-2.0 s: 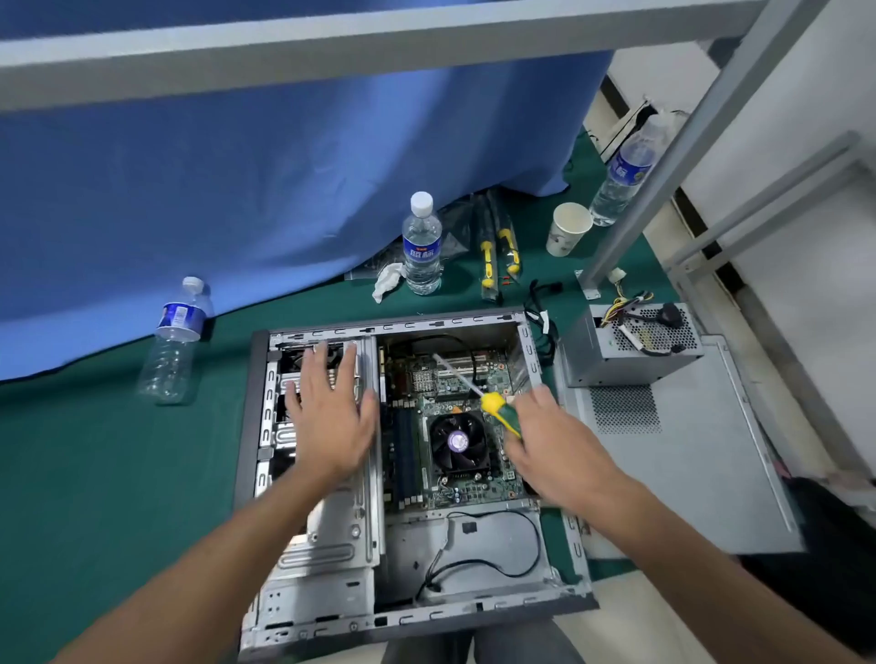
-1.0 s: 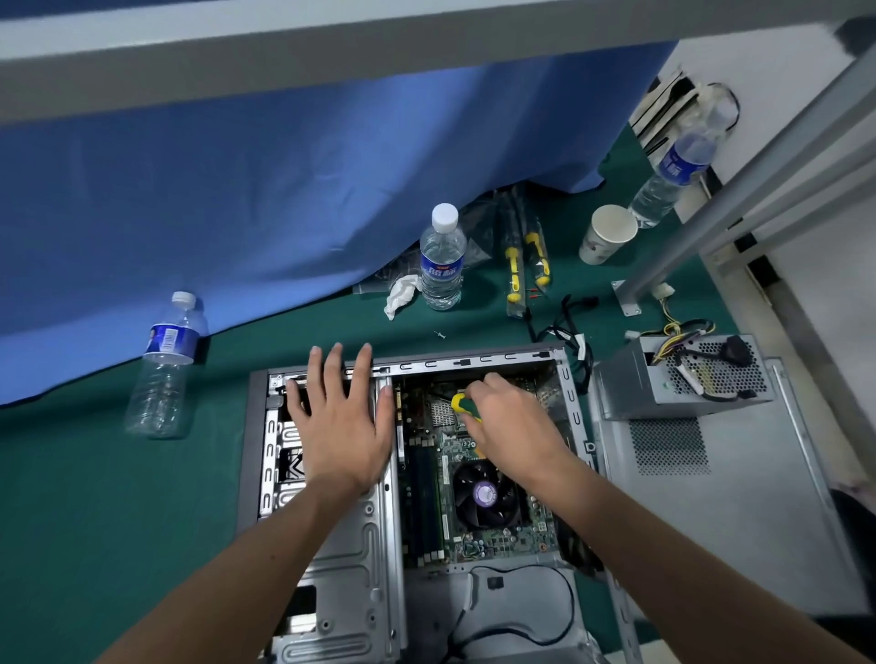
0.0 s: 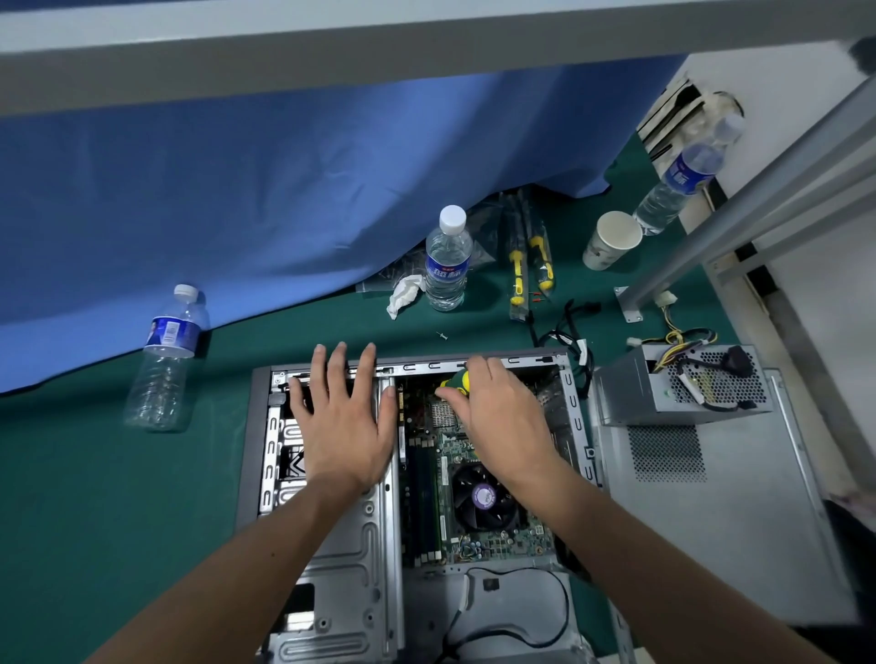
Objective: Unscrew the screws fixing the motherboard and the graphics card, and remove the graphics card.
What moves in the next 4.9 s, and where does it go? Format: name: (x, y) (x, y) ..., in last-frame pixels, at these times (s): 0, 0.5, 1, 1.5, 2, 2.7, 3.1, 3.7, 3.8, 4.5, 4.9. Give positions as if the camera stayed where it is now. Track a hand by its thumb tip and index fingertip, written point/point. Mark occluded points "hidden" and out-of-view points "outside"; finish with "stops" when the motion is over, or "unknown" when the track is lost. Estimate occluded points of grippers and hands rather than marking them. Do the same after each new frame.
right hand: (440, 387)/(469, 373) (469, 392)/(446, 380) (444, 381)/(438, 365) (475, 394)/(459, 365) (480, 411)/(453, 370) (464, 398)/(459, 375) (466, 397)/(463, 375) (462, 389)/(481, 369) (473, 392)/(474, 371) (459, 389)/(476, 367) (453, 387)/(470, 367)

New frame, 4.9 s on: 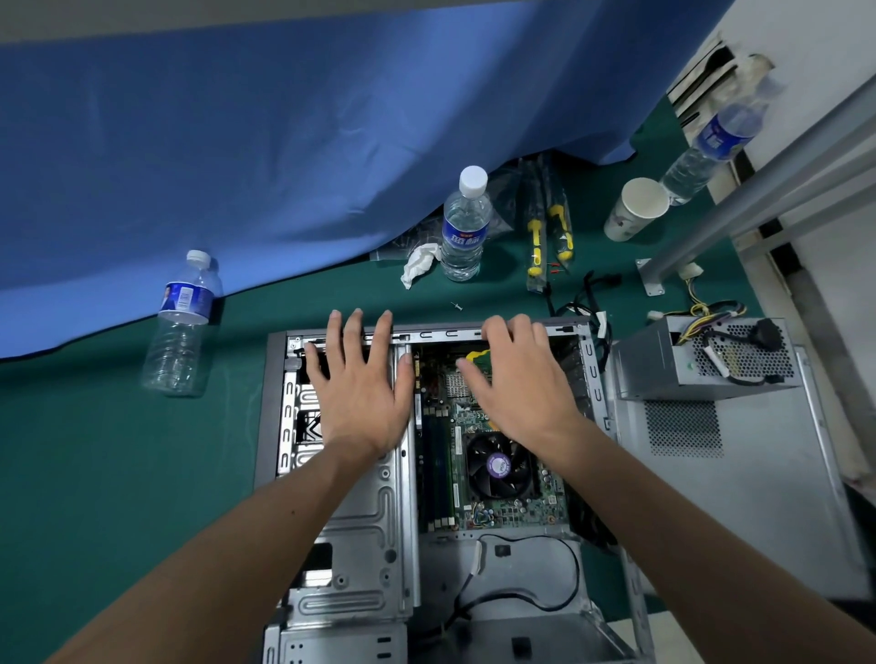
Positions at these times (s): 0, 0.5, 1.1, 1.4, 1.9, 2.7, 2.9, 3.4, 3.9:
yellow and green screwdriver: (475, 357) (466, 360) (453, 357) (446, 356) (457, 357) (466, 359) (475, 363) (481, 361) (488, 365)
right hand: (471, 355)/(488, 336) (464, 347)/(486, 330) (438, 344)/(454, 330) (431, 352)/(451, 329) (465, 356)/(465, 341) (489, 373)/(474, 352) (478, 358)/(503, 343) (497, 364)/(488, 343) (510, 384)/(494, 350)

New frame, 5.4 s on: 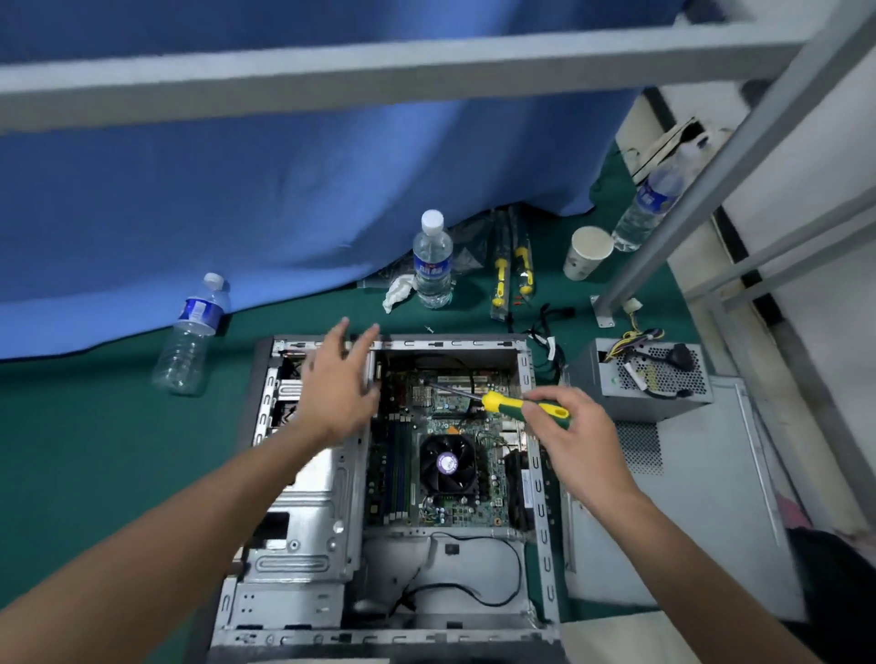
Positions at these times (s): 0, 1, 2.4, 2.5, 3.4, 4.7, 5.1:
yellow and green screwdriver: (495, 403) (492, 483) (564, 530) (565, 529) (379, 477) (360, 431) (359, 428)
small screw: (431, 386) (436, 488) hidden hidden hidden hidden hidden
left hand: (387, 384)/(378, 326) (436, 495)/(422, 490) (369, 500)/(349, 452) (368, 501)/(350, 452) (391, 492)/(389, 506) (359, 443)/(350, 419) (356, 441)/(345, 418)
right hand: (529, 402)/(524, 396) (453, 529)/(446, 511) (556, 543)/(557, 557) (555, 541)/(558, 556) (565, 482)/(555, 480) (584, 482)/(580, 508) (427, 533)/(391, 516)

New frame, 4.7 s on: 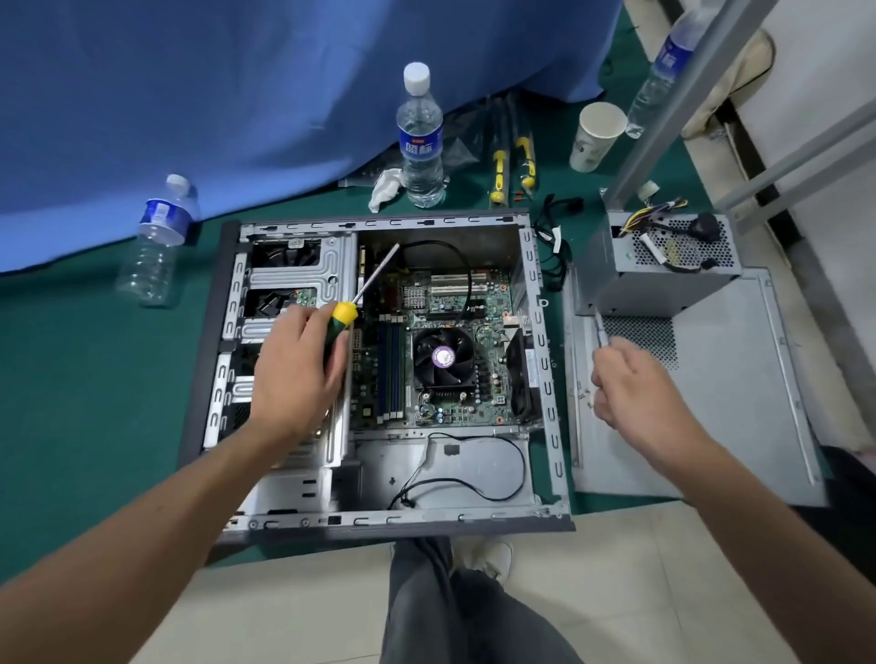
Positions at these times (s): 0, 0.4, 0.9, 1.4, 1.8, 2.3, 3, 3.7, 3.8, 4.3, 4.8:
right hand: (597, 350)/(593, 377) (422, 420)/(384, 407) (383, 422)/(380, 432) (377, 421)/(373, 429) (376, 425)/(371, 434) (353, 419)/(343, 424) (358, 415)/(349, 419) (350, 420)/(338, 416) (360, 425)/(354, 423) (360, 419)/(354, 418) (356, 413)/(347, 413)

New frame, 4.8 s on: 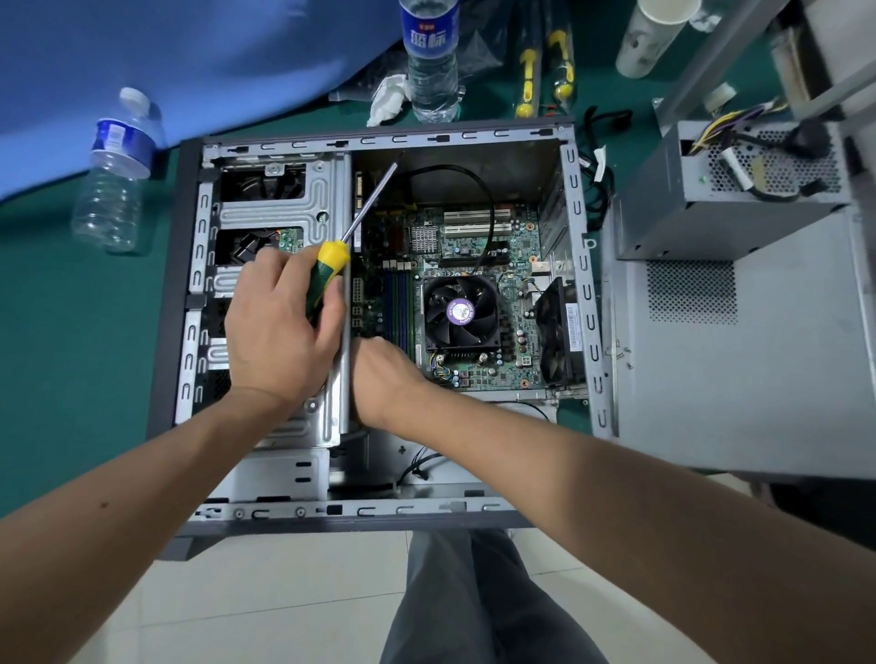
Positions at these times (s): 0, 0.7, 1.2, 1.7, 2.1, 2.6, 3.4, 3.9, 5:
right hand: (358, 379)/(347, 378) (347, 374)/(327, 369) (385, 385)/(369, 389) (372, 373)/(348, 365) (373, 364)/(362, 374) (379, 362)/(363, 370) (367, 364)/(356, 378) (378, 370)/(369, 386) (383, 372)/(377, 383)

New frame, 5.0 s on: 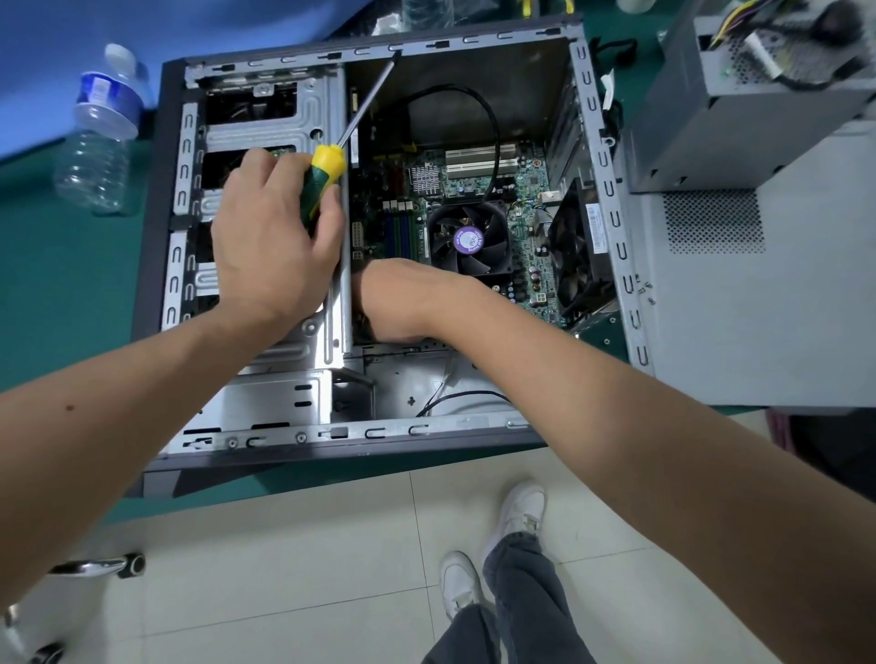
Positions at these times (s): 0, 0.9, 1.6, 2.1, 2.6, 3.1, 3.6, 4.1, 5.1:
yellow and green screwdriver: (328, 163) (327, 162) (326, 167) (326, 171) (325, 172) (324, 171) (326, 172) (325, 168) (221, 178)
thin metal tweezers: hidden hidden (676, 209) (651, 241) (631, 267) (616, 287) hidden hidden hidden
left hand: (323, 183)/(302, 170) (323, 182)/(304, 173) (324, 188)/(306, 173) (326, 188)/(307, 174) (325, 189)/(304, 176) (326, 189)/(306, 180) (328, 188)/(308, 181) (322, 181)/(310, 184) (288, 221)/(220, 162)
right hand: (387, 308)/(381, 313) (387, 323)/(388, 328) (694, 223)/(655, 175) (612, 332)/(587, 302) (631, 320)/(605, 297) (622, 296)/(608, 293) (608, 300)/(589, 299) (554, 165)/(589, 84) (562, 177)/(593, 85)

